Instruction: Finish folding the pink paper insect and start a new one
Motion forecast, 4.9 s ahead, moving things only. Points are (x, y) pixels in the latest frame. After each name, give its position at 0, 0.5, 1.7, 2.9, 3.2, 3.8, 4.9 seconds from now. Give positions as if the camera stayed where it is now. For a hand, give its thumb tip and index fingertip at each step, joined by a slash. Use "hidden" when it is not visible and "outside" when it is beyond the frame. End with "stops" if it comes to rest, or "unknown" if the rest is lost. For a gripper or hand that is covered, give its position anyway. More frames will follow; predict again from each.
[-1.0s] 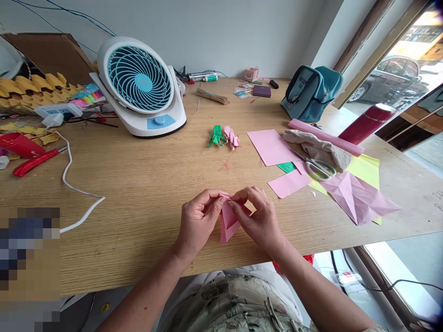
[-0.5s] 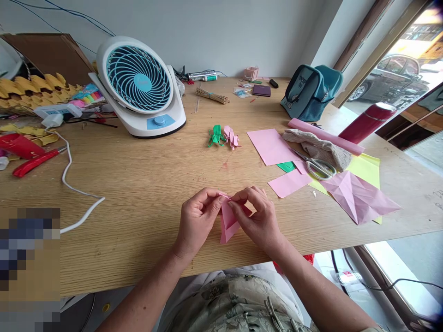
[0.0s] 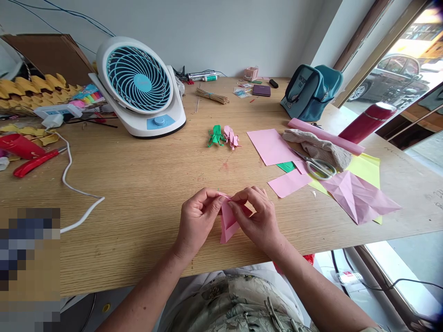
folded pink paper: (229, 219) (224, 206) (236, 204) (236, 206) (237, 207) (243, 208) (239, 208)
left hand: (226, 198)/(227, 201) (206, 190)/(208, 194) (220, 196)/(220, 199) (222, 200)/(219, 202) (222, 199)/(218, 203) (228, 207)/(230, 207) (224, 202)/(222, 206)
right hand: (231, 203)/(234, 206) (235, 207)/(232, 192) (234, 202)/(240, 208) (236, 203)/(238, 207) (236, 203)/(240, 207) (232, 211)/(237, 211) (237, 209)/(241, 210)

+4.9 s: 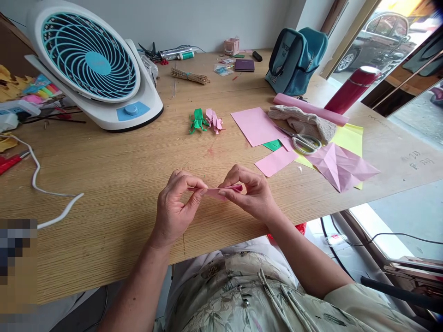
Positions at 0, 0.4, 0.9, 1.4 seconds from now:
right hand: (218, 193)/(223, 194) (223, 192)/(220, 180) (224, 184)/(225, 187) (222, 188)/(220, 191)

